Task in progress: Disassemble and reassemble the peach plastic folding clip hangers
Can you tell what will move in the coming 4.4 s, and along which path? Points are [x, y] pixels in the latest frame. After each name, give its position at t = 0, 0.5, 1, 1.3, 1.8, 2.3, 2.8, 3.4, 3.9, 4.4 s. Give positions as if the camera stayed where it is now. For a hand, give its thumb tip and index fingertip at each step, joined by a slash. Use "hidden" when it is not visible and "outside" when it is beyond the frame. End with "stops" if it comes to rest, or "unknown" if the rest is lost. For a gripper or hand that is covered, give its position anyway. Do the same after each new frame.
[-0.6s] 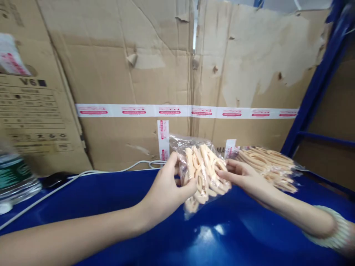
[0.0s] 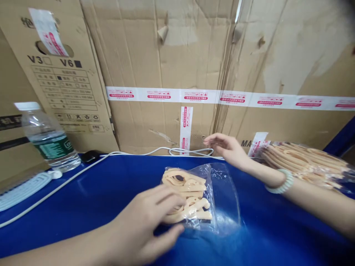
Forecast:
clear plastic bag: [200, 198] [192, 202] [217, 193] [217, 180] [209, 173] [166, 151] [142, 175] [138, 170] [139, 169] [136, 171]
peach folding hanger: [189, 211] [183, 210] [217, 195] [224, 186] [223, 196] [223, 218] [227, 229] [205, 194] [205, 186] [204, 184]
peach folding hanger: hidden hidden hidden hidden hidden [194, 185] [194, 185] [183, 174] [178, 170] [178, 170]
bunch of peach folding hangers: hidden hidden hidden hidden hidden [215, 183] [217, 185] [212, 167] [203, 166] [209, 165]
left hand: [179, 221]/[189, 209] [170, 179]/[160, 188] [208, 155]/[200, 164] [215, 141]/[209, 150] [209, 131]/[203, 141] [174, 116]/[174, 125] [127, 157]/[123, 155] [155, 187]/[156, 170] [156, 170]/[164, 161] [191, 244]/[209, 241]
right hand: [212, 149]/[205, 144] [225, 200]/[217, 198] [238, 186]/[226, 179] [239, 185]/[231, 169] [234, 195]/[227, 172] [236, 196]/[227, 173] [238, 212]/[229, 178] [205, 185]/[199, 169] [221, 176]/[214, 169] [215, 192]/[221, 182]

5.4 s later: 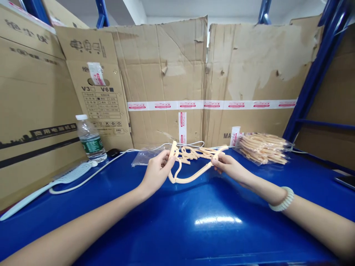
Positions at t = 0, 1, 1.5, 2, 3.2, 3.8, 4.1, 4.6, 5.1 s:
peach folding hanger: [186, 171] [182, 210] [177, 194] [185, 178] [197, 179] [191, 171] [187, 171] [188, 172] [184, 169]
peach hanger clip piece: hidden [223, 191] [215, 158] [214, 169] [210, 167] stops
peach hanger arm: hidden hidden hidden hidden [208, 163] [222, 162] [220, 162] [220, 162] [214, 161]
left hand: [177, 156]/[177, 158] [199, 188]/[196, 201] [192, 171]/[194, 179] [186, 164]/[190, 158] [202, 175]/[203, 170] [198, 168]/[196, 171] [195, 168]/[193, 172] [196, 169]/[192, 173] [189, 165]/[188, 170]
right hand: [208, 161]/[212, 165] [211, 187]/[200, 194] [211, 162]/[211, 165] [214, 175]/[209, 160] [204, 186]/[202, 190] [213, 183]/[205, 185] [211, 182]/[205, 186] [210, 181]/[205, 185] [214, 163]/[208, 159]

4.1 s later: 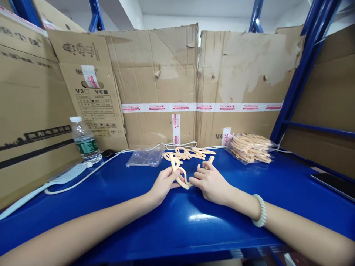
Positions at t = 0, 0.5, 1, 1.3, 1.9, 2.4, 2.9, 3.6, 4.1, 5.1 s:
peach folding hanger: [179, 172] [179, 173] [175, 170] [176, 174] [174, 177] [177, 180] [178, 174] [179, 189] [172, 198] [174, 186]
peach hanger arm: [208, 164] [207, 164] [201, 164] [195, 178] [189, 177] stops
peach hanger clip piece: hidden hidden hidden hidden hidden hidden hidden [199, 206] [186, 191] [205, 175]
peach hanger hook: hidden hidden hidden hidden hidden hidden [183, 190] [175, 203] [169, 212] [178, 182]
left hand: [185, 169]/[183, 173] [186, 170]/[182, 174] [180, 167]/[179, 171] [177, 169]/[179, 172] [173, 171]/[176, 175] [181, 174]/[182, 174] [179, 176]/[182, 173] [179, 187]/[182, 189] [182, 186]/[177, 192] [169, 167]/[170, 173]
right hand: [200, 183]/[194, 186] [199, 181]/[195, 185] [203, 165]/[197, 161] [199, 177]/[196, 182] [206, 187]/[203, 183] [194, 188]/[180, 186] [191, 184]/[182, 172] [186, 187]/[188, 195] [187, 194]/[191, 202] [209, 177]/[207, 181]

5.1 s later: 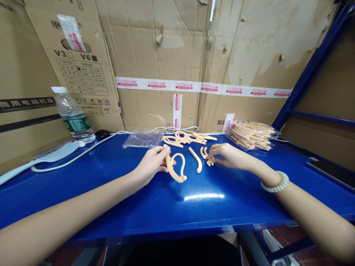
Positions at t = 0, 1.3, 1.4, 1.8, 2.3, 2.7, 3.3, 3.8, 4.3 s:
peach folding hanger: [175, 166] [173, 164] [171, 166] [169, 167] [165, 159] [177, 156] [176, 154] stops
peach hanger hook: [179, 163] hidden hidden [190, 178] [194, 161] [187, 160] [185, 157] stops
left hand: [170, 147]/[171, 153] [190, 177]/[188, 180] [191, 178]/[184, 180] [188, 177]/[183, 183] [188, 176]/[188, 175] [184, 171]/[187, 175] [179, 170]/[182, 172] stops
right hand: [210, 159]/[208, 162] [193, 183]/[189, 175] [192, 183]/[189, 176] [190, 187]/[188, 180] [195, 165]/[190, 162] [193, 166]/[185, 164] [193, 172]/[186, 163] [201, 166]/[197, 161] [209, 165]/[208, 162]

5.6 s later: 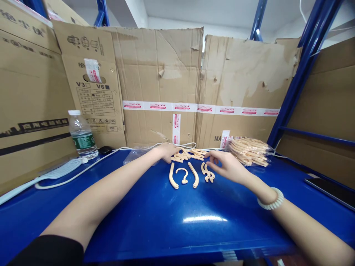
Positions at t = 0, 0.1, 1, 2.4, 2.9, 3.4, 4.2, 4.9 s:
peach folding hanger: [175, 157] [176, 156] [182, 181] [171, 200] [166, 210] [166, 209] [172, 190] [173, 191]
peach hanger clip piece: hidden hidden hidden [205, 176] [207, 189] [219, 206] [213, 173] [211, 174]
left hand: [177, 160]/[178, 155] [177, 159]/[179, 154] [178, 177]/[179, 174] [187, 187]/[186, 187] [185, 188]/[180, 201] [188, 188]/[182, 201] [177, 167]/[180, 168] [168, 163]/[178, 167]
right hand: [208, 163]/[205, 161] [208, 162]/[205, 160] [190, 176]/[194, 182] [189, 185]/[190, 184] [194, 187]/[188, 194] [197, 190]/[189, 194] [213, 171]/[208, 163] [182, 217]/[181, 218]

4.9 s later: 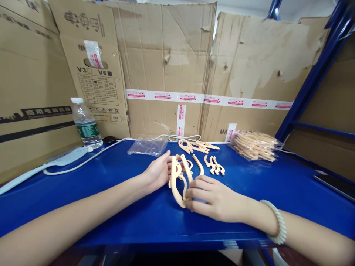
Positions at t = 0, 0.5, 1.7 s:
peach folding hanger: [180, 181] [185, 169] [173, 164]
peach hanger arm: [187, 170] [211, 159] [199, 165]
left hand: [174, 154]/[184, 158] [190, 162]/[190, 171] [175, 154]/[175, 164]
right hand: [190, 206]/[188, 207] [193, 181]/[197, 184] [204, 172]/[201, 178]

